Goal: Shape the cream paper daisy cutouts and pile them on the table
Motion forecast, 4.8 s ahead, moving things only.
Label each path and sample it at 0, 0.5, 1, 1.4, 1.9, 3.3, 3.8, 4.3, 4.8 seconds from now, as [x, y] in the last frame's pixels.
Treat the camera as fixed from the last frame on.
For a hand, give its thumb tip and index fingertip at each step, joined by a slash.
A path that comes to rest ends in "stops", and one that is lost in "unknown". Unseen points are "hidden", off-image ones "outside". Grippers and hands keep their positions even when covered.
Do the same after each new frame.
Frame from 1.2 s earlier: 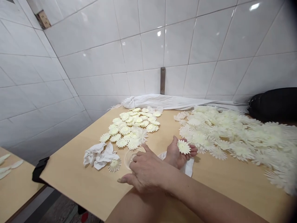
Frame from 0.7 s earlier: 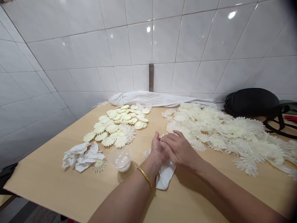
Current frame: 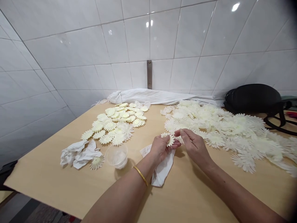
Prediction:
white tissue sheet: [161, 168] [161, 168] [161, 168] [152, 159] [160, 165] [111, 164] stops
left hand: [172, 136]/[173, 135] [176, 141]/[177, 139] [172, 129]/[181, 145] [188, 154]/[182, 152] [167, 177]/[170, 174] [141, 112]/[138, 109] [154, 107]/[151, 102] [146, 119]/[142, 116] [142, 116]/[141, 118]

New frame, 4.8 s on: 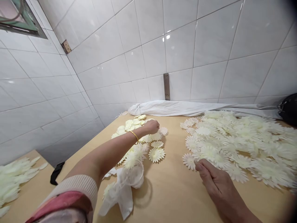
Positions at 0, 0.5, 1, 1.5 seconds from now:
thin whitish paper daisy cutout: [163, 131] [167, 133] [172, 121] [164, 139]
left hand: [159, 130]/[158, 132] [165, 133]/[165, 130] [172, 117]/[172, 117] [164, 140]/[164, 140]
right hand: [198, 166]/[203, 179] [201, 163]/[209, 177] [203, 162]/[211, 176] [202, 162]/[208, 175]

